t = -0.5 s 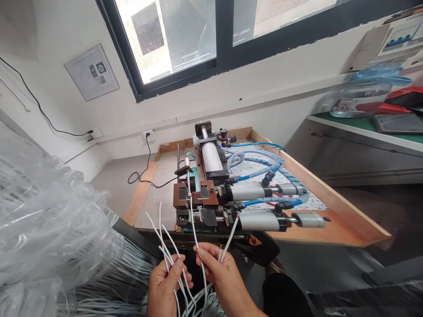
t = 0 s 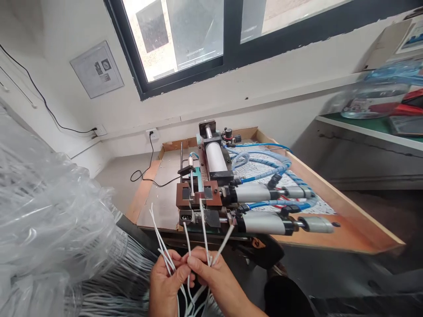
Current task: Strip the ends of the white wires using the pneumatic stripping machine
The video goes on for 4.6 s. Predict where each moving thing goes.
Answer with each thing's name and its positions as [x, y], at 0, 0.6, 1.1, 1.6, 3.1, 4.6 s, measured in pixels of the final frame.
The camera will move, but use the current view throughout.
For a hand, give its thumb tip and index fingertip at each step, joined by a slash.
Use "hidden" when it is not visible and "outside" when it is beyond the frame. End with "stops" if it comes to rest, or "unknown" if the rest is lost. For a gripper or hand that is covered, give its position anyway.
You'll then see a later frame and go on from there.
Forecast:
bundle of white wires: [190, 280] [188, 268] [190, 263] [195, 266] [193, 263] [213, 253]
left hand: [187, 260]/[182, 261] [171, 249]/[171, 243] [183, 251]/[181, 249] [185, 254]/[189, 257] [164, 242]/[171, 239] [211, 276]/[212, 297]
right hand: [190, 256]/[183, 266] [196, 232]/[193, 231] [196, 225]/[195, 230] [196, 240]/[195, 252] [193, 230]/[189, 230] [199, 237]/[200, 245]

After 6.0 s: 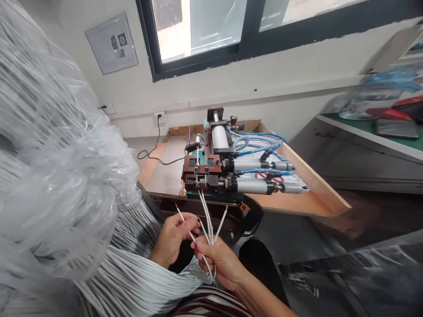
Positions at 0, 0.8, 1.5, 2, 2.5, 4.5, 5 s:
bundle of white wires: [206, 251] [208, 243] [199, 217] [200, 203] [200, 221] [143, 315] outside
left hand: [191, 217]/[196, 219] [184, 209]/[185, 219] [166, 194]/[170, 197] [177, 190]/[180, 196] [175, 195]/[180, 194] [121, 293]/outside [109, 304]/[109, 313]
right hand: [196, 241]/[193, 248] [201, 236]/[201, 252] [202, 202]/[196, 206] [202, 187]/[198, 194] [198, 211]/[195, 220] [166, 243]/[166, 241] unknown

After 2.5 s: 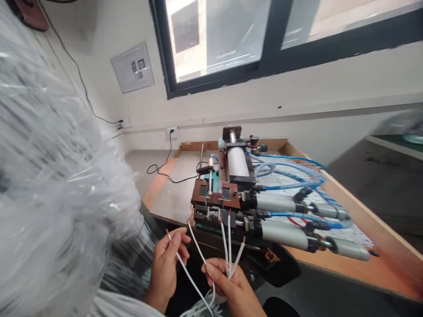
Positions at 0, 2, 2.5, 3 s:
bundle of white wires: [208, 277] outside outside outside
left hand: [179, 234]/[186, 231] outside outside [120, 313]/[120, 302]
right hand: [206, 262]/[203, 273] [166, 287]/[166, 284] unknown

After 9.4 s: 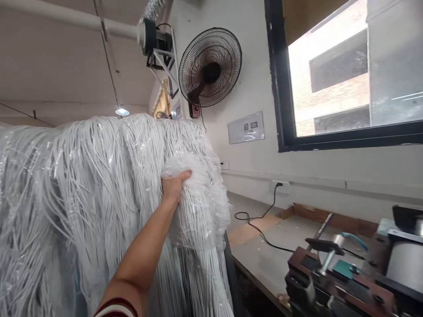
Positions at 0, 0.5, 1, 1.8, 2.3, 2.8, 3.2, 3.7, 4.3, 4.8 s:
bundle of white wires: hidden hidden outside [252, 314] [251, 308] [258, 281] [262, 276] [267, 281] [265, 288] [266, 287]
clear plastic wire sleeve: [192, 194] [194, 148] [193, 195] stops
left hand: [192, 171]/[182, 160] [189, 141]/[191, 137] [225, 303]/outside [261, 294]/[270, 305] [266, 288]/[269, 294] [275, 291]/[273, 279] [275, 285]/[273, 275] [282, 293]/[281, 281] [280, 304]/[277, 291] [281, 303]/[279, 288]

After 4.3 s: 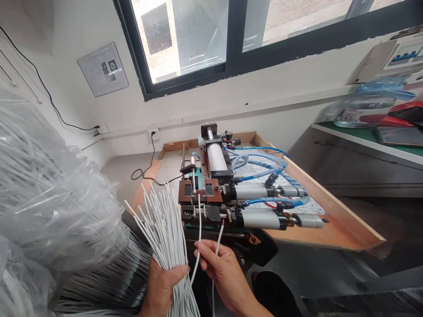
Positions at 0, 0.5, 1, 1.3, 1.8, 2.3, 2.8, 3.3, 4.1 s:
bundle of white wires: [173, 262] [173, 261] [176, 253] [172, 248] [174, 249] [172, 244] [176, 254] [171, 254] [178, 263]
left hand: [186, 266]/[180, 253] [187, 264]/[181, 247] [190, 253]/[186, 244] [183, 248]/[179, 239] [189, 251]/[186, 240] [185, 244]/[178, 235] [188, 258]/[187, 244] [184, 256]/[179, 246] [192, 259]/[191, 251]
right hand: [199, 242]/[196, 252] [193, 242]/[189, 249] [194, 239]/[192, 247] [199, 231]/[199, 244] [190, 231]/[190, 238] [197, 220]/[197, 232] [192, 233]/[190, 236] [197, 233]/[199, 246] [197, 281]/[192, 282]

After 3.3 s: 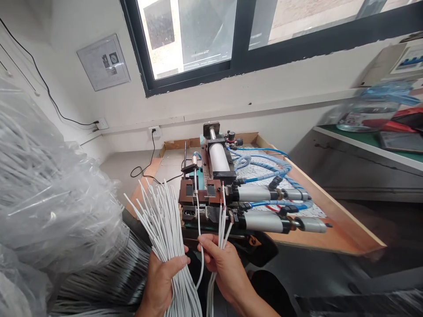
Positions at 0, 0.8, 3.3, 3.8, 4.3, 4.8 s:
bundle of white wires: [172, 255] [179, 265] [168, 192] [169, 193] [163, 216] [168, 240]
red-handled cutters: hidden hidden [207, 191] [207, 187] [262, 205] [334, 229]
left hand: [185, 258]/[180, 247] [194, 262]/[193, 253] [177, 193]/[177, 186] [178, 192]/[178, 185] [176, 214]/[172, 206] [180, 232]/[176, 225]
right hand: [199, 235]/[200, 248] [198, 283]/[192, 284] [189, 196]/[205, 198] [189, 187]/[204, 193] unknown

